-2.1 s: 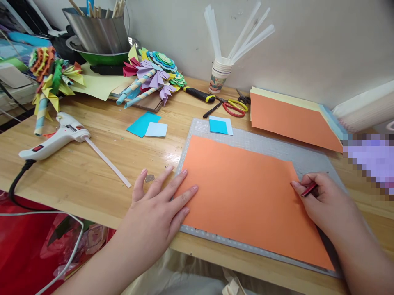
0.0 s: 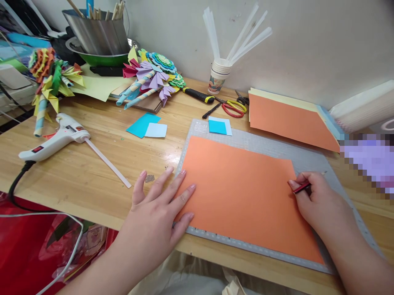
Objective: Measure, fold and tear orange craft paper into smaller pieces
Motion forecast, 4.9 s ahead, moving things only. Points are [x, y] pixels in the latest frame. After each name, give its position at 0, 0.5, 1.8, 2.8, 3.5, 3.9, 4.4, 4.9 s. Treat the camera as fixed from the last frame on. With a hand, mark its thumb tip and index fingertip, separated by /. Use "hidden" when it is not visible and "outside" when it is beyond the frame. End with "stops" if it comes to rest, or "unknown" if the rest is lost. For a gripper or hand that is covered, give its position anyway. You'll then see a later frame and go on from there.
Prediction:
red and black pencil: [303, 187] [265, 192] [203, 170] [201, 133] [204, 134] [203, 133] [202, 134] [201, 137]
left hand: [191, 210]/[195, 190] [191, 210]/[195, 190] [158, 245]/[170, 242] [179, 227]/[184, 208] [172, 235]/[180, 214] [171, 233]/[181, 214] [172, 233]/[180, 217] [167, 240]/[177, 225]
right hand: [290, 184]/[298, 186] [252, 187]/[244, 176] [192, 175]/[187, 160] [191, 149]/[199, 132] [196, 141]/[202, 135] [197, 140]/[202, 134] [197, 140]/[200, 136] [199, 139]/[198, 137]

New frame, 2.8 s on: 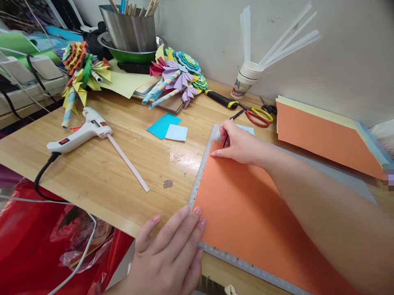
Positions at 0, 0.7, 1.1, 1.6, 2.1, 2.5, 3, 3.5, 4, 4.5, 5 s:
red and black pencil: [225, 139] [228, 141] [227, 140] [226, 141] [224, 144] [224, 143] [226, 141] [227, 153] [224, 158] stops
left hand: [199, 243]/[206, 222] [191, 250]/[202, 229] [191, 249]/[202, 229] [190, 247]/[201, 232] [185, 254]/[197, 240] [210, 269]/[212, 236] [211, 230]/[216, 212] [205, 225]/[206, 221] [209, 224]/[208, 218] [207, 225]/[207, 219] [205, 226]/[207, 219]
right hand: [212, 155]/[223, 138] [218, 148]/[226, 143] [219, 147]/[226, 141] [219, 146]/[224, 143] [221, 146]/[222, 144] [222, 142]/[222, 140] [231, 125]/[209, 138] [205, 151]/[210, 163] [203, 158]/[224, 165] stops

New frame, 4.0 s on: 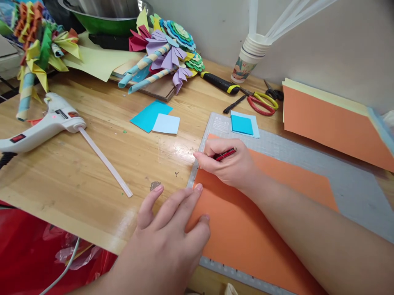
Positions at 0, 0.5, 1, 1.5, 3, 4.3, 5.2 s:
orange paper sheet: [265, 217] [265, 217] [265, 217] [265, 217] [265, 217] [265, 217] [270, 207]
red and black pencil: [222, 156] [220, 157] [222, 157] [231, 148] outside outside outside
left hand: [203, 234]/[203, 226] [201, 235]/[202, 228] [199, 235]/[202, 228] [203, 229]/[206, 226] [245, 262]/[261, 272] [216, 242]/[239, 249] unknown
right hand: [197, 156]/[222, 165] [196, 156]/[222, 165] [198, 154]/[225, 165] [206, 138]/[224, 156] [281, 294]/outside outside outside

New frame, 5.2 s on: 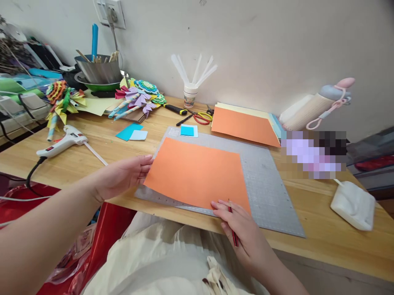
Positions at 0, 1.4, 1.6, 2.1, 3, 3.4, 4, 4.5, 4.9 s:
orange paper sheet: [198, 173] [204, 169] [204, 169] [204, 171] [206, 175] [204, 168] [198, 167] stops
red and black pencil: [233, 225] [239, 215] [239, 214] [236, 213] [254, 217] [286, 207] [231, 166] [245, 166] [245, 162]
right hand: [226, 225]/[212, 216] [230, 211]/[217, 207] [229, 209]/[217, 205] [226, 211]/[217, 211] [246, 211]/[234, 211] [267, 198]/[263, 190] [221, 175]/[216, 160] [230, 166]/[235, 158] [229, 167]/[230, 154]

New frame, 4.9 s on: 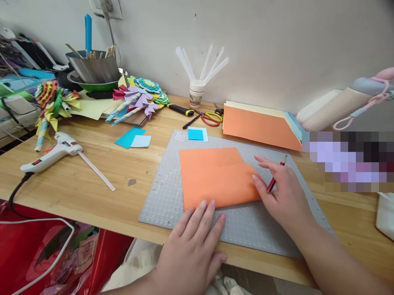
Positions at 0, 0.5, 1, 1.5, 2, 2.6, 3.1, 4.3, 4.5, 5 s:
red and black pencil: [276, 176] [211, 205] [211, 206] [213, 206] [213, 208] stops
left hand: [226, 254]/[224, 217] [173, 215]/[184, 208] [175, 214]/[187, 209] [174, 212]/[183, 206] [173, 221]/[187, 211] [176, 221]/[189, 210] [177, 220]/[189, 211] [176, 220]/[188, 210] [180, 220]/[190, 209] [177, 217]/[188, 207]
right hand: [253, 180]/[254, 165] [210, 207]/[192, 199] [209, 205]/[194, 205] [203, 210]/[196, 202] [204, 210]/[195, 204] [203, 213]/[193, 204] stops

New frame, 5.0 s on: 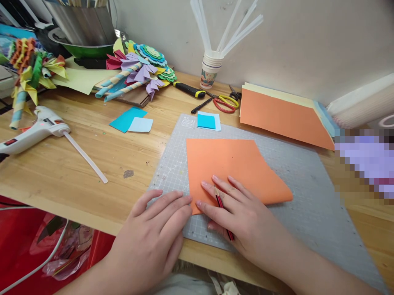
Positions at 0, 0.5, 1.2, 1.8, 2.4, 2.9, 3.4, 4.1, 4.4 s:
red and black pencil: [224, 214] [224, 214] [224, 215] [224, 214] [224, 214] [211, 195] [204, 182] [206, 255] [226, 249]
left hand: [182, 224]/[195, 211] [182, 225]/[195, 212] [186, 229]/[199, 213] [185, 229]/[198, 214] [187, 228]/[198, 216] [187, 227]/[197, 218] [187, 228]/[196, 218] [185, 225]/[196, 223] [186, 227]/[194, 226]
right hand: [212, 218]/[200, 205] [212, 219]/[201, 205] [212, 219]/[201, 205] [212, 219]/[200, 205] [212, 219]/[200, 205] [212, 200]/[194, 190] [209, 185]/[186, 175] [207, 259]/[198, 263] [225, 253]/[216, 250]

